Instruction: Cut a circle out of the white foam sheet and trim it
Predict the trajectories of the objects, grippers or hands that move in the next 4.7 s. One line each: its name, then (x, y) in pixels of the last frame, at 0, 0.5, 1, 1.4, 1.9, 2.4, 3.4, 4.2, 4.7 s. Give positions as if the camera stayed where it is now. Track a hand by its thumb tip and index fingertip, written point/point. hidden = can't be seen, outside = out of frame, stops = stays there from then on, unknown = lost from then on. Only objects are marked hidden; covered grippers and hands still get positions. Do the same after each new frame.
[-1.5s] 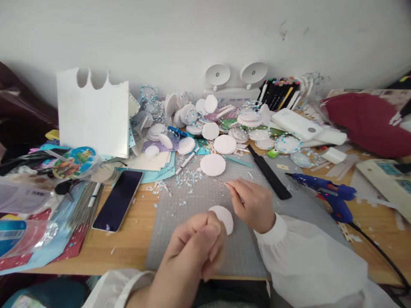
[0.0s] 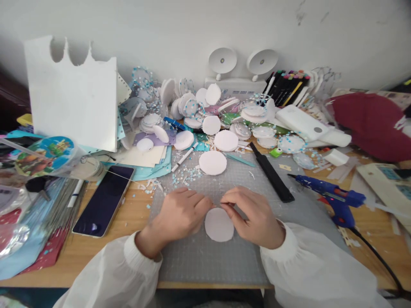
thin silver wire: (183, 195) (184, 196) (185, 196) (185, 199) (187, 198) (183, 204) (180, 200) (182, 192) (186, 197)
left hand: (209, 204)/(206, 207) (210, 204)/(205, 209) (209, 206)/(204, 205) (210, 210)/(205, 209) (211, 207)/(205, 207) (208, 213)/(209, 210) (210, 205)/(206, 202) (206, 195)/(207, 186) (208, 200)/(209, 194)
right hand: (226, 204)/(221, 208) (225, 209)/(217, 209) (226, 204)/(225, 213) (221, 217)/(219, 216) (226, 208)/(217, 207) (227, 211)/(224, 219) (227, 208)/(220, 210) (237, 197)/(228, 195) (231, 201)/(218, 196)

